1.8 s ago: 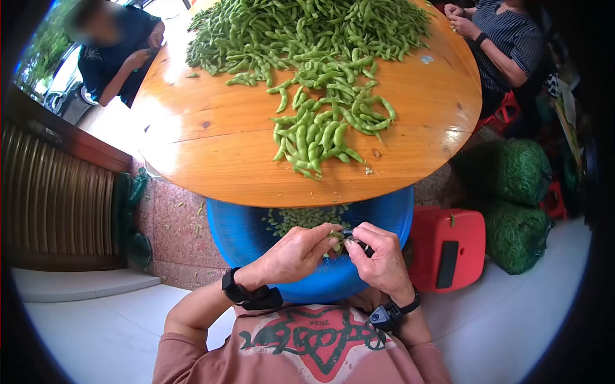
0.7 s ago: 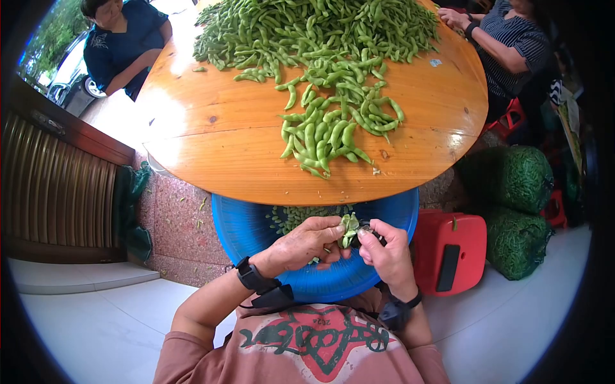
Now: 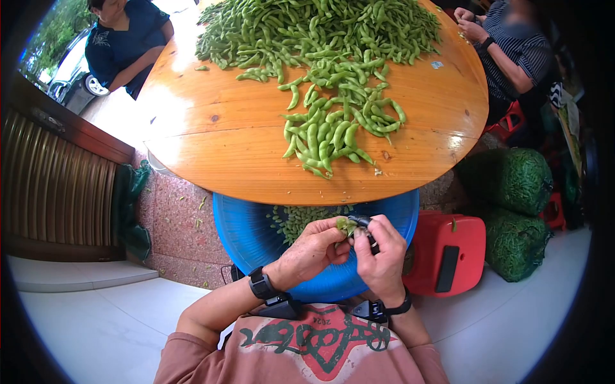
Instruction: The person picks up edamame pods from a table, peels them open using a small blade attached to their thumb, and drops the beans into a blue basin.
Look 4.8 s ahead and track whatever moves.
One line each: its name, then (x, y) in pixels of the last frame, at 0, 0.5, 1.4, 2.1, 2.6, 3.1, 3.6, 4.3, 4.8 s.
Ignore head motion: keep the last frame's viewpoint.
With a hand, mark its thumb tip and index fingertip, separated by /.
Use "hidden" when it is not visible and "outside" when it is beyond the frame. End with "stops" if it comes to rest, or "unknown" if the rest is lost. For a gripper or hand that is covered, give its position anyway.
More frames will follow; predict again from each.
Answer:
green edamame pod: hidden (311, 162) (354, 216) (351, 236) (345, 224) (359, 232) (353, 233) (351, 246) (354, 231)
left hand: (341, 232)/(356, 224) (302, 169)/(307, 160) (343, 226)/(339, 223) (349, 235)/(347, 232) (344, 231)/(357, 219) (351, 229)/(356, 234) (351, 229)/(355, 232) (350, 236)/(348, 238) (350, 245)/(353, 243)
right hand: (361, 229)/(361, 229) (456, 238)/(456, 229) (361, 224)/(357, 231) (358, 244)/(359, 241) (351, 237)/(353, 235) (373, 235)/(374, 235) (363, 240)/(367, 234) (358, 252)/(355, 238) (371, 241)/(372, 232)

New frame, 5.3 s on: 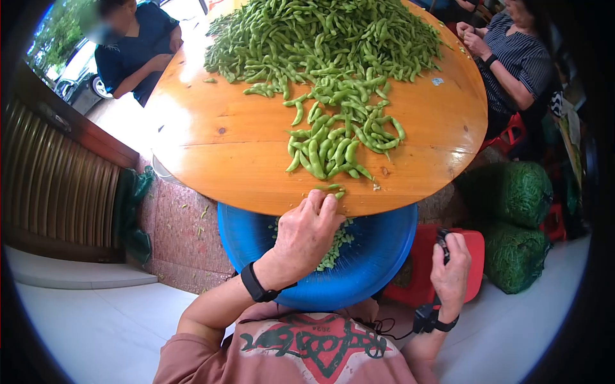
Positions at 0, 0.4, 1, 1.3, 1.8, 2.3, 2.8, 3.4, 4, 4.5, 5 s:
joined pair of edamame pods: (333, 192) (347, 222) (357, 232) (358, 248) (357, 241) (358, 235) (359, 234) (356, 250) (362, 250) (358, 260) (352, 265)
left hand: (340, 217)/(336, 200) (340, 240)/(340, 241) (343, 249)/(340, 250) (342, 257)/(343, 265) (344, 257)/(340, 249) (347, 247)/(347, 252) (345, 249)/(352, 252) (337, 259)/(344, 254) (356, 256)/(358, 253) (354, 262)/(349, 267) (353, 261)/(336, 262)
right hand: (440, 246)/(444, 241) (360, 244)/(356, 249) (362, 253)/(359, 259) (365, 262)/(359, 267) (358, 256)/(357, 259) (356, 255)/(356, 249) (364, 247)/(365, 246) (363, 263)/(365, 261) (376, 257)/(378, 258) (369, 265)/(365, 262) (359, 265)/(360, 260)

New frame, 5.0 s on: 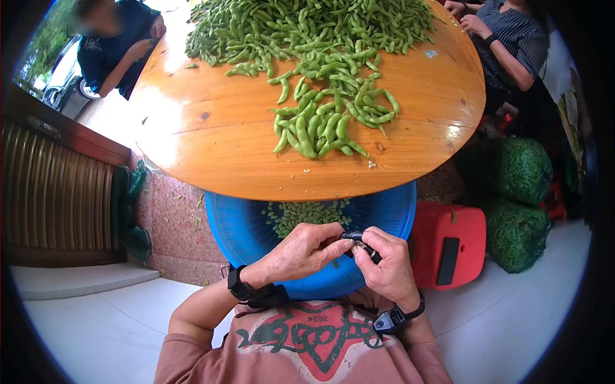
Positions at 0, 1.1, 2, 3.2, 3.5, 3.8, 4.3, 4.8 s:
joined pair of edamame pods: (350, 250) (364, 235) (355, 236) hidden hidden hidden hidden hidden
green edamame pod: hidden hidden hidden hidden (336, 163) (354, 195) (353, 232) (349, 232)
left hand: (351, 246)/(333, 247) (329, 242)/(336, 239) (358, 242)/(348, 250) (322, 154)/(322, 145) (327, 173)/(327, 163) (340, 207)/(339, 202) (343, 229)/(347, 235) (359, 232)/(342, 233)
right hand: (358, 250)/(358, 244) (373, 231)/(372, 226) (356, 243)/(357, 236) (441, 225)/(445, 221) (387, 226)/(388, 222) (368, 216)/(365, 219) (368, 230)/(366, 237) (358, 242)/(363, 237)

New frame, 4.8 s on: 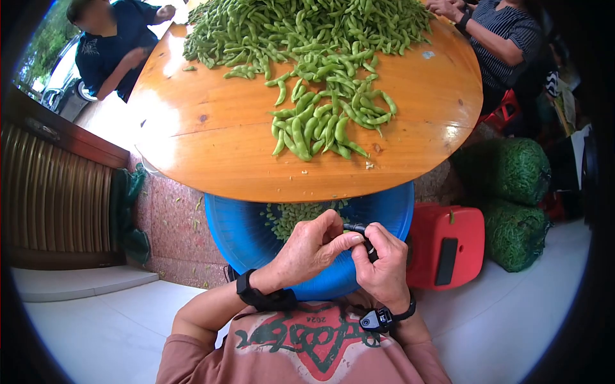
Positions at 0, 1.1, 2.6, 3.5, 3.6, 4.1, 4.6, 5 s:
green edamame pod: hidden hidden (350, 225) (331, 222) (328, 217) (341, 212) (445, 212) hidden
left hand: (356, 233)/(339, 235) (333, 239)/(337, 239) (335, 231)/(329, 226) (330, 224)/(344, 215) (326, 220)/(342, 210) (332, 213)/(343, 215) (306, 224)/(314, 218) (298, 156)/(297, 147)
right hand: (355, 243)/(361, 238) (346, 234)/(346, 228) (354, 234)/(353, 241) (343, 232)/(345, 228) (340, 230)/(339, 225) (356, 221)/(352, 225) (459, 221)/(459, 214) (351, 191)/(351, 182)

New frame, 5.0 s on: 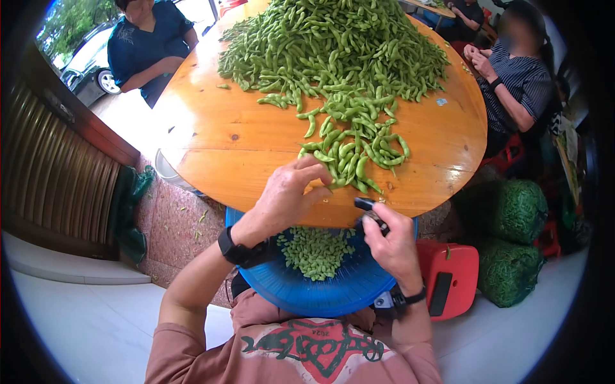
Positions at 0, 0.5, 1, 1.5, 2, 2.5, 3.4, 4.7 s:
green edamame pod: (329, 186) (342, 207) (350, 221) (346, 216) (348, 209) (351, 224) hidden hidden
green edamame pod: hidden (289, 181) (289, 181) (289, 181) (289, 181) (289, 181) (346, 216) (348, 229)
left hand: (326, 186)/(327, 179) (333, 221)/(328, 218) (340, 221)/(339, 219) (341, 219)/(353, 210) (343, 218)/(361, 201) (351, 231)/(365, 213) (340, 226)/(341, 220) (340, 222)/(351, 218)
right hand: (366, 221)/(366, 213) (347, 220)/(340, 221) (357, 230)/(350, 229) (358, 222)/(359, 215) (359, 221)/(360, 212) (364, 231)/(366, 223) (352, 233)/(351, 234) (353, 237)/(363, 222)

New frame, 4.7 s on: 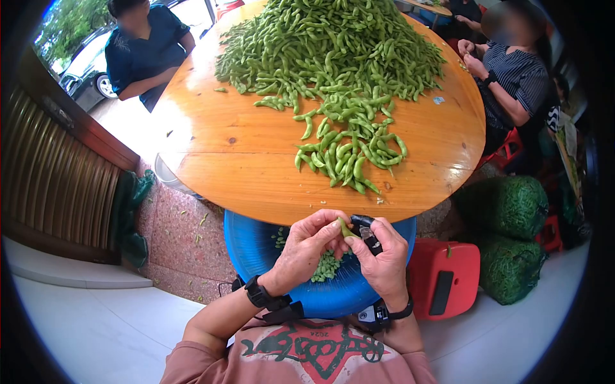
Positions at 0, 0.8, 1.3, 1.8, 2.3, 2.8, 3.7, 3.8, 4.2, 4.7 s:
green edamame pod: (346, 229) (401, 228) hidden hidden hidden hidden hidden hidden hidden hidden
green edamame pod: hidden hidden hidden (337, 182) (342, 203) (342, 229) (342, 210) (347, 208) (350, 215) (419, 244)
left hand: (337, 223)/(349, 219) (341, 270)/(349, 261) (307, 148)/(306, 139) (324, 192)/(327, 188) (331, 212)/(328, 204) (340, 232)/(339, 221) (338, 216)/(344, 208) (342, 210)/(349, 207) (342, 218)/(350, 222) (330, 246)/(337, 238)
right hand: (351, 237)/(361, 223) (408, 240)/(407, 231) (397, 220)/(389, 205) (334, 190)/(326, 187) (349, 207)/(337, 204) (348, 240)/(348, 238) (352, 221)/(354, 212) (359, 216)/(358, 209) (352, 222)/(356, 214) (425, 231)/(429, 229)

